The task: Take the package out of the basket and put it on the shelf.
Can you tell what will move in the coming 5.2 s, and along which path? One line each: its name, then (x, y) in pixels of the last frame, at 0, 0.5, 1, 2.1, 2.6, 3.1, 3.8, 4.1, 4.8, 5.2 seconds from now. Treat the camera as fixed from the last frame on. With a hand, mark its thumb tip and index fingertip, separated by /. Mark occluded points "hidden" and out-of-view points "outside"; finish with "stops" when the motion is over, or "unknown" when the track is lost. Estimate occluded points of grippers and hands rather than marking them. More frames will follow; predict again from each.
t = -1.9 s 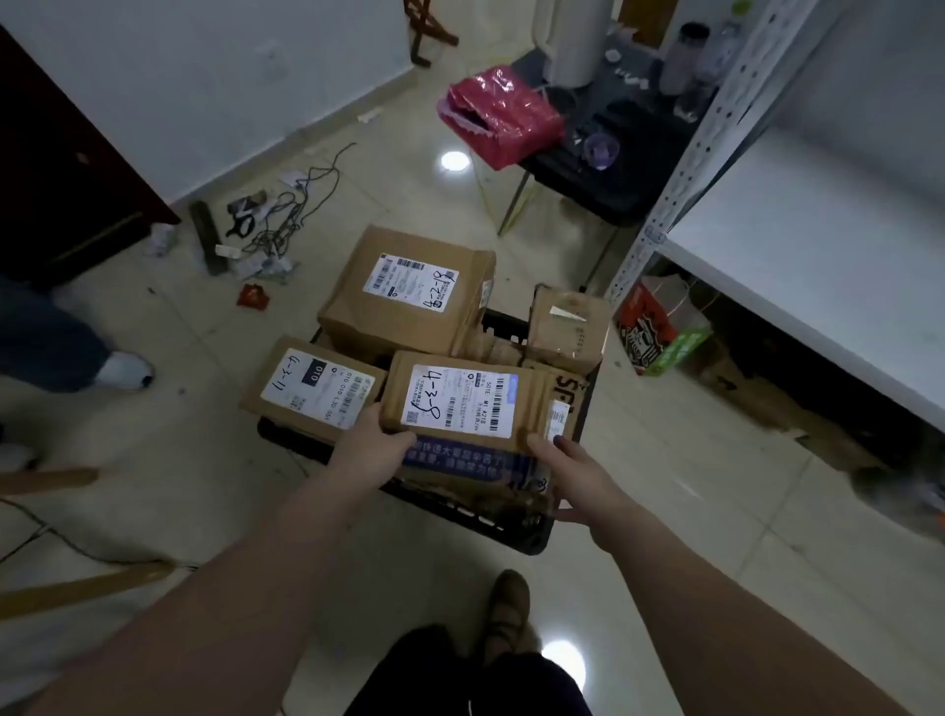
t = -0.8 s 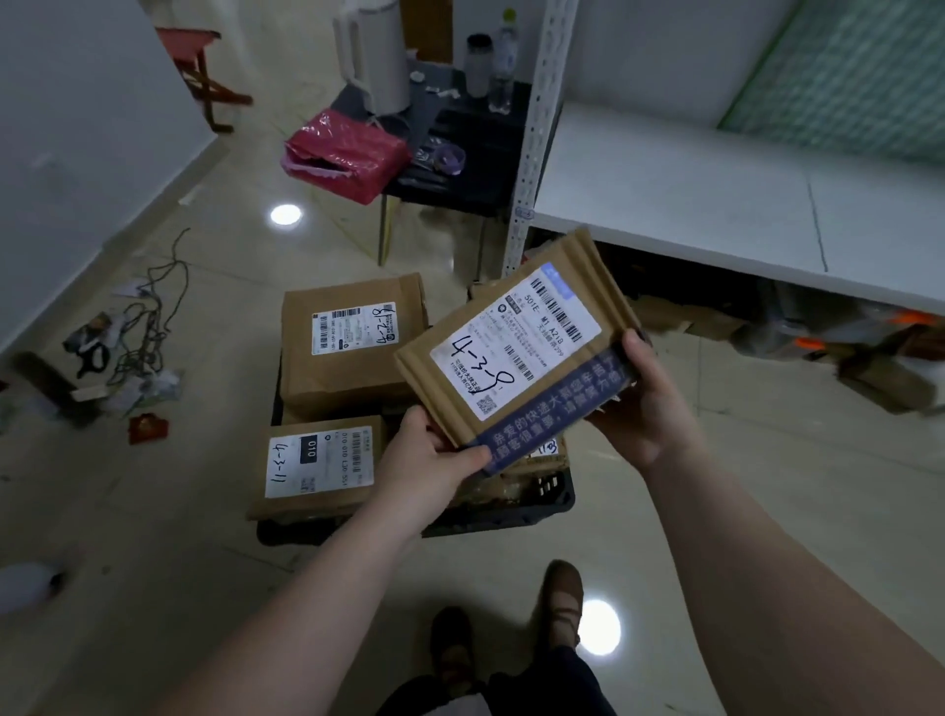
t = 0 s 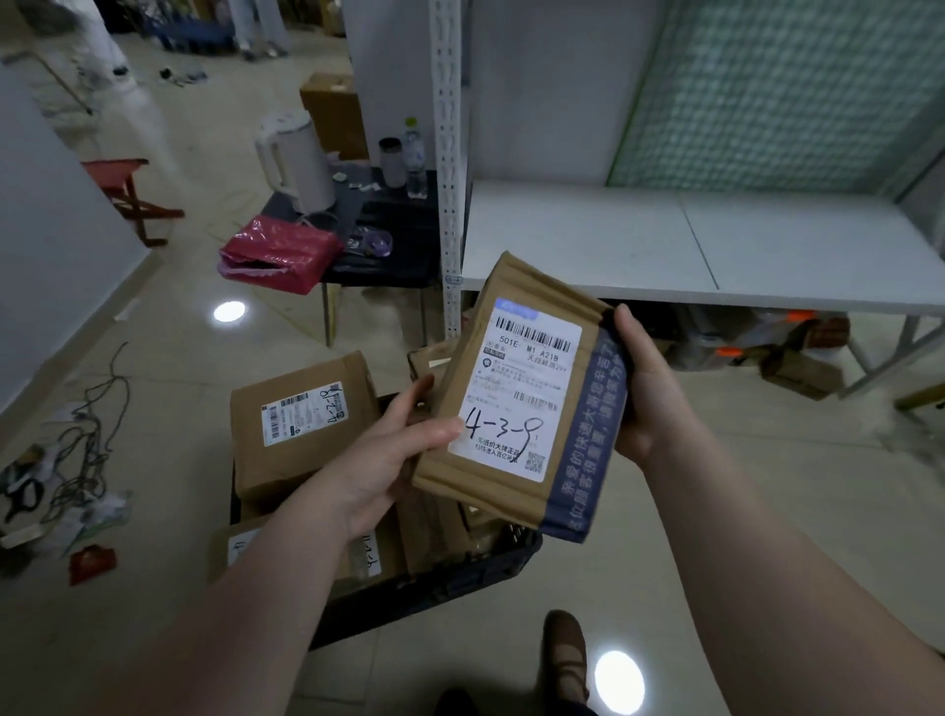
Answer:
cardboard box with blue tape (4-3-9): (524, 396) (606, 348) (768, 286) (615, 194) (541, 213) (509, 233) (504, 231) (501, 228) stops
left hand: (466, 428)/(447, 374) (557, 368)/(547, 366) (712, 296)/(704, 307) (588, 218)/(588, 214) (522, 242)/(520, 225) (504, 264)/(476, 258) (523, 283)/(490, 271) (517, 280)/(484, 269) stops
right hand: (607, 311)/(556, 333) (651, 329)/(601, 349) (798, 271)/(747, 297) (622, 205)/(614, 220) (547, 241)/(552, 213) (526, 269)/(530, 240) (519, 275)/(520, 256) (512, 275)/(519, 250) stops

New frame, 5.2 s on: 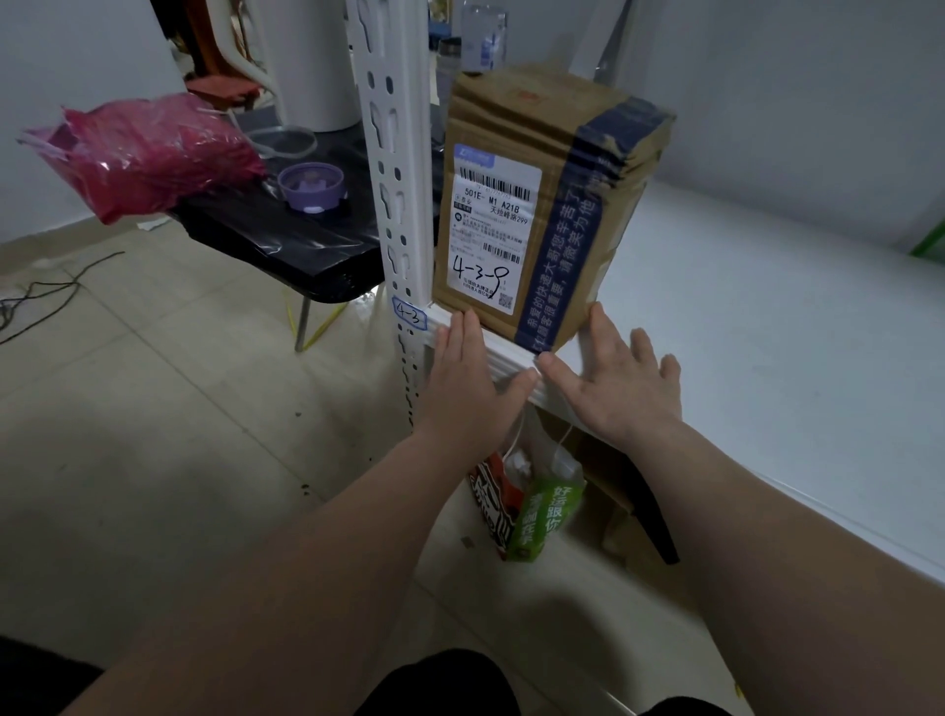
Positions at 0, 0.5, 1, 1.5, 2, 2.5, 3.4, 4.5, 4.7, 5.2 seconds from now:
left hand: (532, 365)/(468, 304) (529, 371)/(473, 311) (534, 378)/(477, 327) (535, 375)/(531, 412) unknown
right hand: (541, 349)/(591, 301) (546, 347)/(593, 302) (538, 356)/(588, 320) (599, 392)/(600, 395) unknown

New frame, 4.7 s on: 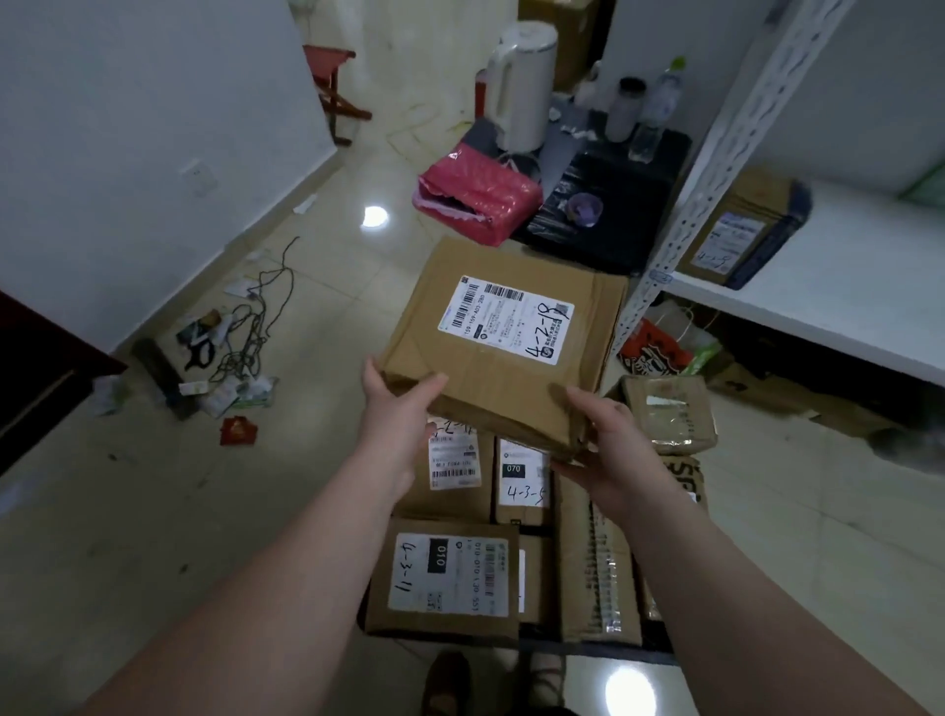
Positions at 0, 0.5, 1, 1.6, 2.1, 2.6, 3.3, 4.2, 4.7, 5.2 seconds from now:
large square cardboard box (4-2-19): (505, 340) (651, 239) outside hidden hidden hidden outside outside outside outside
left hand: (446, 375)/(384, 348) (660, 363)/(626, 344) (908, 203)/(899, 227) unknown
right hand: (565, 395)/(572, 405) (708, 351)/(668, 370) outside unknown

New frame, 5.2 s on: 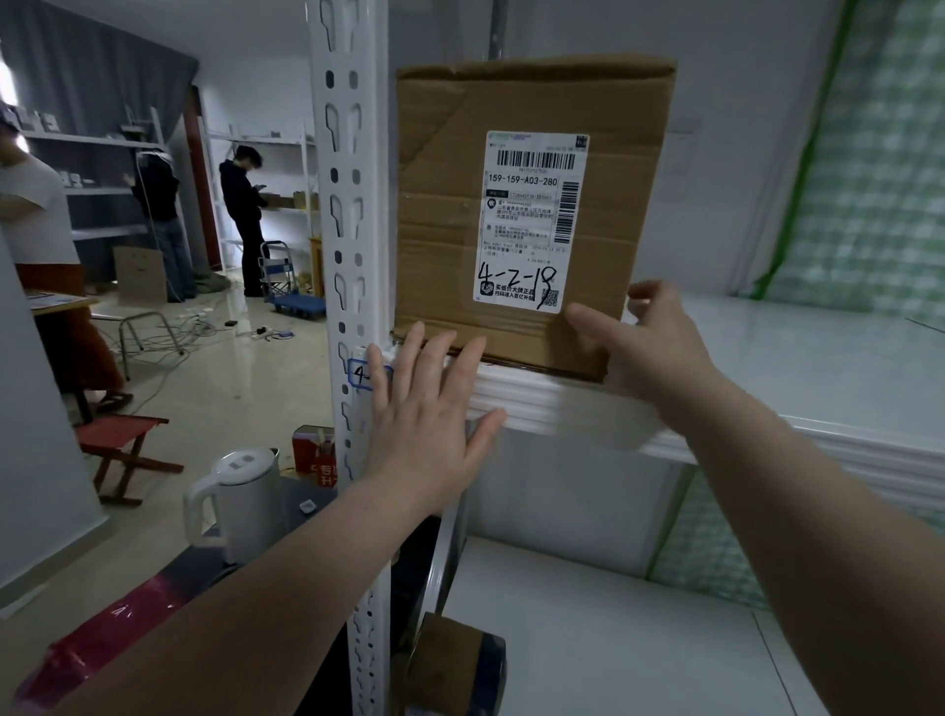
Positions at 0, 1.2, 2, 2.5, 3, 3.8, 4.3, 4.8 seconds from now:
large square cardboard box (4-2-19): (529, 216) (525, 214) (498, 282) stops
left hand: (496, 402)/(473, 339) (497, 413)/(482, 346) (493, 439)/(465, 352) outside unknown
right hand: (565, 303)/(617, 287) (565, 326)/(575, 303) (617, 366)/(664, 325) outside unknown

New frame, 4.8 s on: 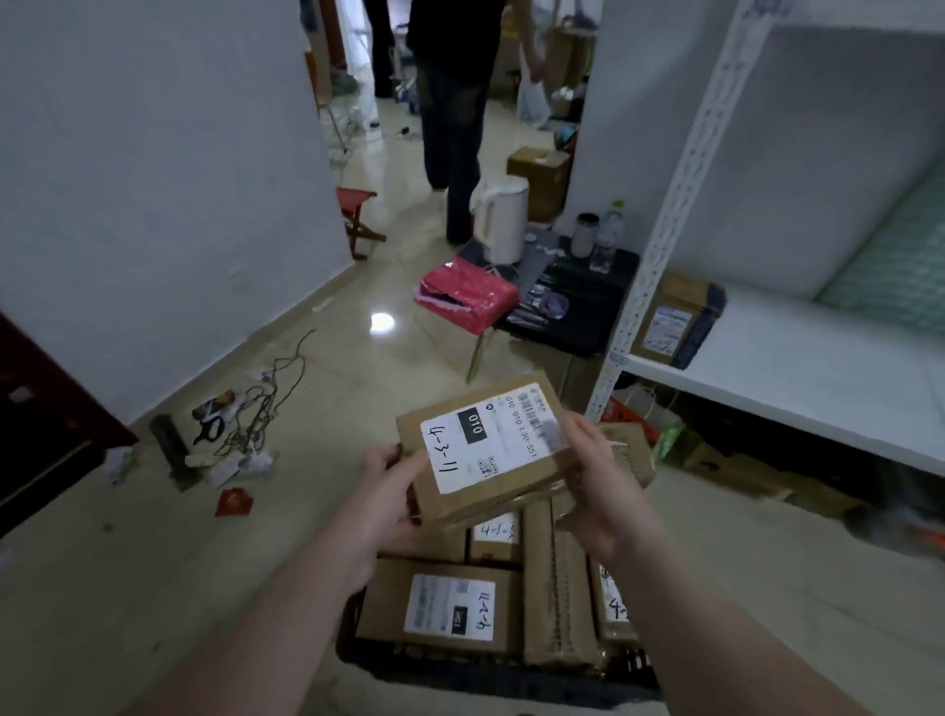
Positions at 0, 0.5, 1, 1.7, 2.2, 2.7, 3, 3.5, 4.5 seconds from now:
small cardboard box (4-3-11): (486, 449) (659, 414) (761, 502) outside (892, 395) (800, 344) (765, 342) (742, 344) (744, 331)
left hand: (433, 448)/(415, 443) (549, 373)/(567, 386) (650, 458)/(676, 468) (933, 468)/(938, 492) (828, 395)/(845, 408) (749, 362)/(758, 369) (724, 366)/(729, 371) (717, 365)/(713, 368) (733, 358)/(726, 353)
right hand: (550, 420)/(546, 417) (823, 367)/(805, 342) outside/(862, 479) outside outside (843, 325)/(838, 311) (802, 327)/(796, 318) (782, 337)/(795, 331) (740, 375)/(747, 364)

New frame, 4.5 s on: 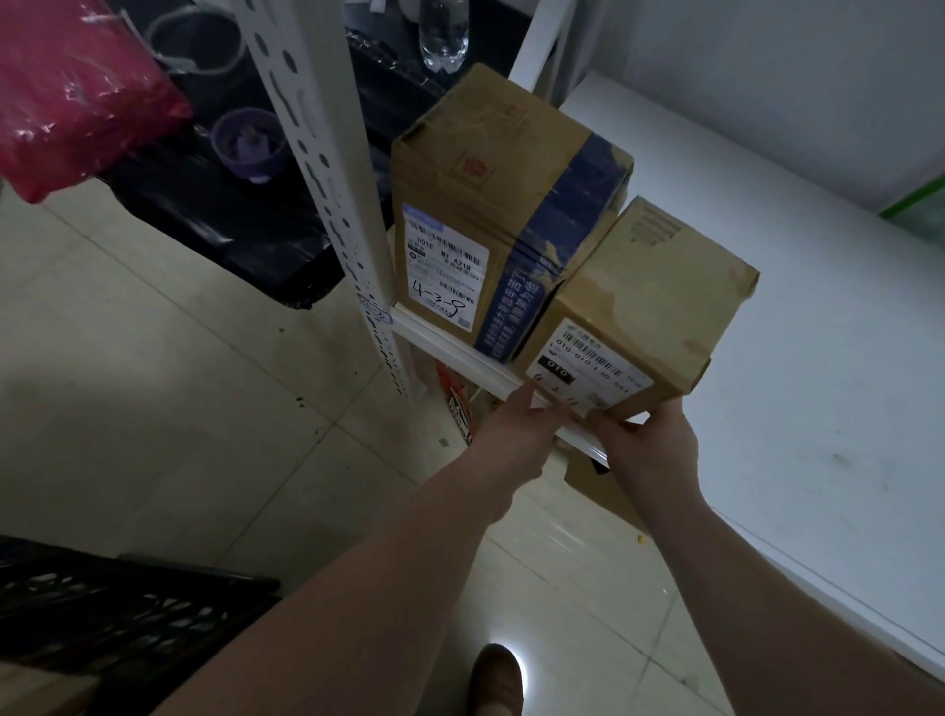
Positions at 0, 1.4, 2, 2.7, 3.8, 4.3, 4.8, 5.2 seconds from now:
small cardboard box (4-3-11): (635, 314) (619, 335) stops
right hand: (597, 416)/(632, 381) outside unknown

